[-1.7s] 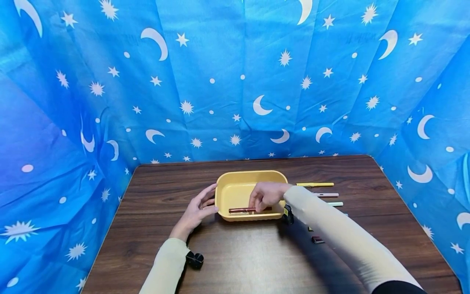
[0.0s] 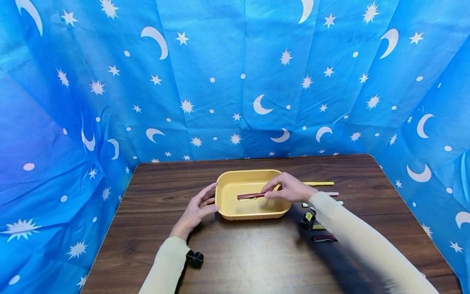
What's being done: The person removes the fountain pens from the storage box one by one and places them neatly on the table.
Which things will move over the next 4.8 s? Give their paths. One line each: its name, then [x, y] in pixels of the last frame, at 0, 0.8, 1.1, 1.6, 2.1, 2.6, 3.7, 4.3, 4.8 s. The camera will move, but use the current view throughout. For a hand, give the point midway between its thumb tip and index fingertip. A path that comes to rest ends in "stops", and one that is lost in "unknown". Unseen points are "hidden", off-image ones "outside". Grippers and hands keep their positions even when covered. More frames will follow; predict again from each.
dark red fountain pen: [257, 195] [276, 192] [286, 195] [298, 204] [314, 217] [329, 229] [341, 255] [341, 252] [339, 250]
right hand: [252, 194] [272, 191] [281, 196] [294, 203] [309, 215] [324, 227] [336, 250] stops

